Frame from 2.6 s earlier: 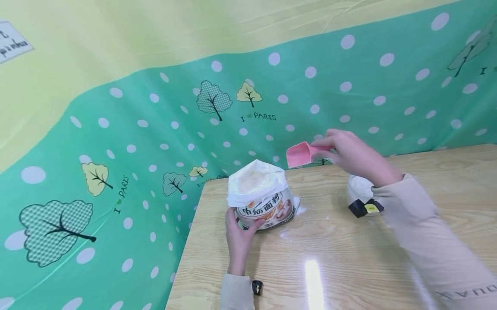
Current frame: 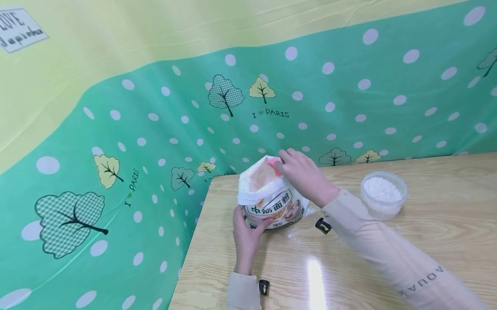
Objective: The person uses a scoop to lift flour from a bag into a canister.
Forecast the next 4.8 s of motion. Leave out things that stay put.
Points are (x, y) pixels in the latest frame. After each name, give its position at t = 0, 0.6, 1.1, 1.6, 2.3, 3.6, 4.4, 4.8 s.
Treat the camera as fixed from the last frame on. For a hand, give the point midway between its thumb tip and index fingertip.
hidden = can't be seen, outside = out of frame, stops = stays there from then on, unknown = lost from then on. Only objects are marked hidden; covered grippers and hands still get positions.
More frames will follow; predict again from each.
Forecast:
pink plastic scoop: (273, 168) (271, 169) (268, 171) (267, 173) (266, 175) (265, 180) (267, 178) (268, 175)
right hand: (280, 168) (276, 169) (273, 175) (268, 173) (265, 175) (263, 177) (269, 175) (270, 170)

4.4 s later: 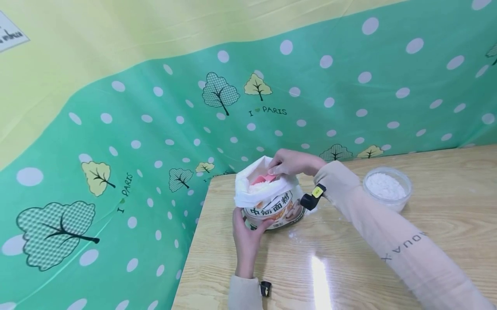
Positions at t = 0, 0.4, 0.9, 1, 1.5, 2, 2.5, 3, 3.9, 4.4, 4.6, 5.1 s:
pink plastic scoop: (265, 179) (266, 175) (269, 172) (270, 172) (271, 172) (271, 171) (276, 169) (285, 166) (305, 165) (319, 164) (324, 164) (337, 163)
right hand: (267, 176) (268, 170) (275, 165) (277, 165) (279, 166) (281, 164) (288, 161) (298, 158) (321, 158) (336, 160) (342, 160) (357, 159)

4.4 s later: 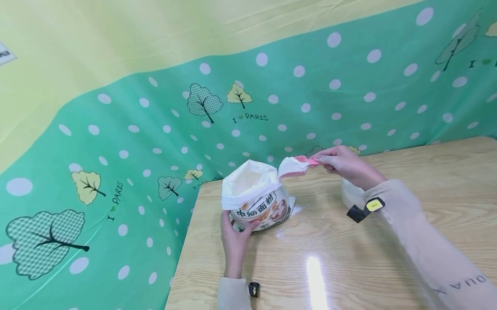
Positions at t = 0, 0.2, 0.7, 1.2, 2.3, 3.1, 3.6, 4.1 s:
pink plastic scoop: (298, 164) (302, 164) (313, 163) (325, 162) (355, 168) (376, 169) (381, 169) (383, 170)
right hand: (313, 160) (318, 159) (331, 159) (345, 158) (376, 167) (397, 165) (407, 161) (406, 157)

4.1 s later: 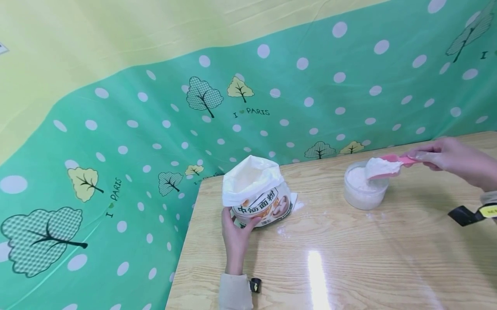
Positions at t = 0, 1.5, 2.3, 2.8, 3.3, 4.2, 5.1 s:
pink plastic scoop: (388, 166) hidden (387, 164) (388, 160) (392, 159) (377, 168) (352, 183)

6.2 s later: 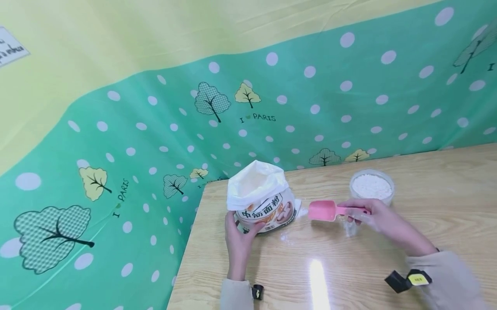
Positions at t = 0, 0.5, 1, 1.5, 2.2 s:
left hand: (249, 215) (249, 214) (249, 213) (249, 214) (250, 229)
right hand: (342, 210) (334, 216) (333, 223) stops

